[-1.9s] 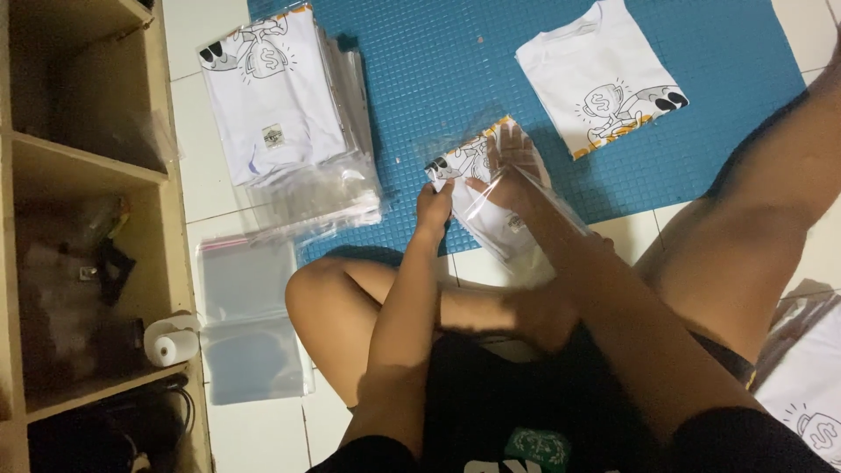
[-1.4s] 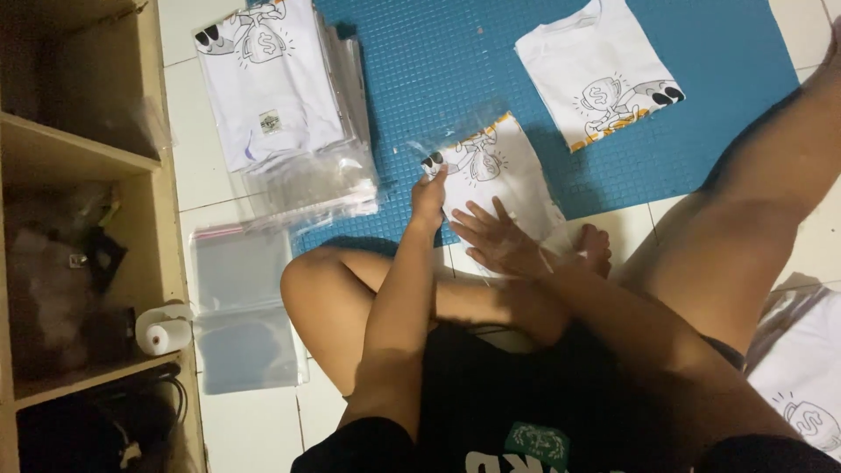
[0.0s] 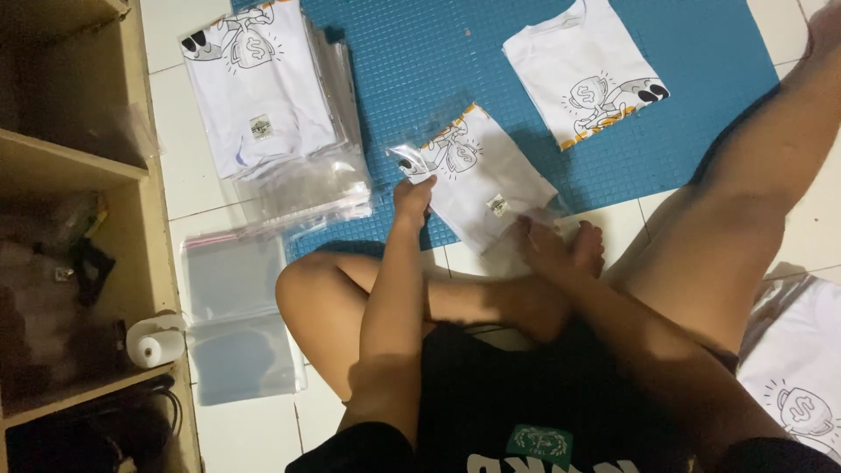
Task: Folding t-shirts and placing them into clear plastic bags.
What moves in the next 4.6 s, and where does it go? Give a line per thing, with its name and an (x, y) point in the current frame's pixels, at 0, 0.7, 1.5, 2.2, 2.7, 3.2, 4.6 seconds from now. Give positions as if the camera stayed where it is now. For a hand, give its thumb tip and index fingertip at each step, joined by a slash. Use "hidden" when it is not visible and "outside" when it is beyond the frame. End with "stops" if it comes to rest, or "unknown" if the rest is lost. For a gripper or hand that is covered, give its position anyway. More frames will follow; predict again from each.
folded white printed t-shirt in clear plastic bag: (476, 177) (472, 159) (469, 157) (469, 154) (451, 165) (453, 169) (479, 168)
left hand: (433, 176)/(424, 183) (443, 177)/(422, 181) (429, 175)/(431, 183) (426, 171)/(405, 168) (413, 169)/(395, 177) (439, 171)/(403, 169) (448, 185)/(424, 178)
right hand: (512, 234)/(515, 227) (521, 186)/(525, 185) (531, 182)/(524, 191) (515, 178)/(495, 170) (491, 204)/(470, 201) (548, 242)/(545, 253) (523, 161)/(535, 153)

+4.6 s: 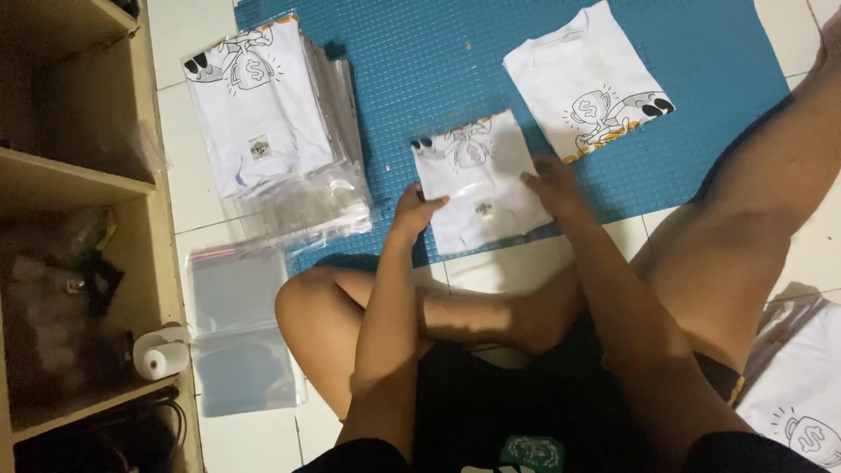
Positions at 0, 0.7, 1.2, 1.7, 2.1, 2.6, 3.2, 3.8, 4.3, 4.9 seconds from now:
left hand: (449, 197)/(426, 190) (447, 195)/(437, 201) (455, 194)/(436, 198) (440, 187)/(429, 198) (434, 184)/(428, 186) (432, 167)/(428, 171) (429, 159)/(429, 168) (414, 159)/(424, 166) (408, 155)/(415, 158) (457, 165)/(445, 136)
right hand: (523, 173)/(535, 164) (533, 171)/(534, 180) (533, 172)/(536, 173) (517, 144)/(525, 147) (508, 128)/(515, 123) (498, 123)/(502, 120) (492, 118)/(496, 125) (499, 127)/(509, 127) (500, 115)/(504, 127) (475, 157)/(468, 131)

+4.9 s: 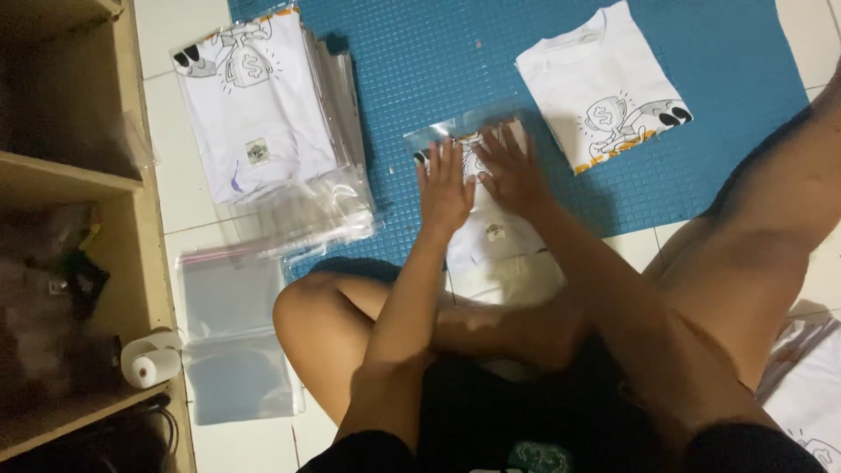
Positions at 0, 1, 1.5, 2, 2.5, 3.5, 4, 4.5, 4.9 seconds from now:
folded white printed t-shirt in clear plastic bag: (486, 191) (493, 208) (479, 190) (482, 182) (478, 162) (488, 148) (478, 97) (470, 146) (469, 154)
left hand: (464, 176)/(453, 146) (497, 250)/(467, 183) (484, 225)/(447, 183) (465, 249)/(447, 239) (455, 224)/(446, 230) (428, 161)/(436, 180) (360, 45)/(374, 59) (435, 213)/(438, 225) (446, 219)/(435, 223)
right hand: (483, 169)/(477, 141) (512, 248)/(510, 182) (516, 203)/(536, 167) (525, 237)/(534, 228) (536, 203)/(532, 211) (554, 133)/(552, 142) outside/(561, 9) (539, 182)/(541, 187) (526, 196)/(529, 205)

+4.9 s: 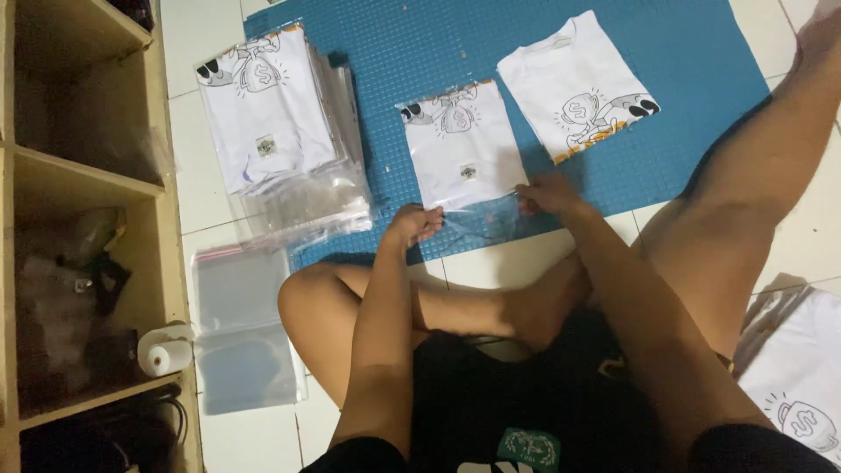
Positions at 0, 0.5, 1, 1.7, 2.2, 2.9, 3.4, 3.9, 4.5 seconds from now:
folded white printed t-shirt in clear plastic bag: (463, 147) (468, 130) (447, 57) (463, 147) (466, 158) (474, 158) (452, 149) (262, 83) (267, 110)
left hand: (442, 208)/(433, 214) (425, 164)/(427, 171) (368, 52)/(384, 59) (441, 209)/(430, 215) (443, 206)/(430, 221) (473, 206)/(461, 213) (442, 180)/(425, 158) (247, 148)/(218, 116) (247, 166)/(203, 142)
right hand: (517, 185)/(521, 195) (521, 139)/(523, 152) (537, 2)/(533, 1) (524, 187)/(527, 198) (524, 189)/(539, 210) (539, 175)/(539, 173) (557, 161)/(529, 191) stops

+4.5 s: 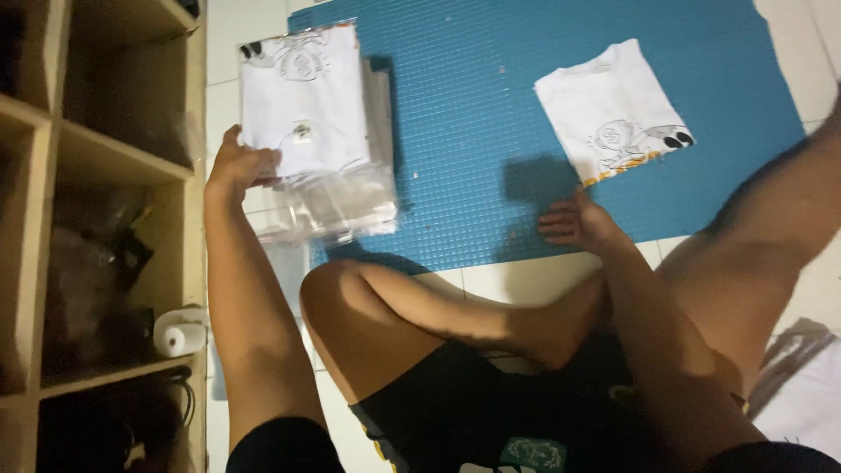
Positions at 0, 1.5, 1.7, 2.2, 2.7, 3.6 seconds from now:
folded white printed t-shirt: (614, 112) (519, 169) (516, 169) (518, 183) (534, 175) (512, 180)
left hand: (280, 155)/(239, 128) (481, 216)/(479, 220) (489, 205)/(483, 223) (511, 240)/(508, 251) (491, 227)/(480, 234) (470, 215)/(460, 227)
right hand: (582, 182)/(552, 206) (547, 200)/(549, 199) (536, 208)/(542, 201) (556, 191)/(566, 192) (594, 195)/(605, 186) (567, 195)/(579, 192)

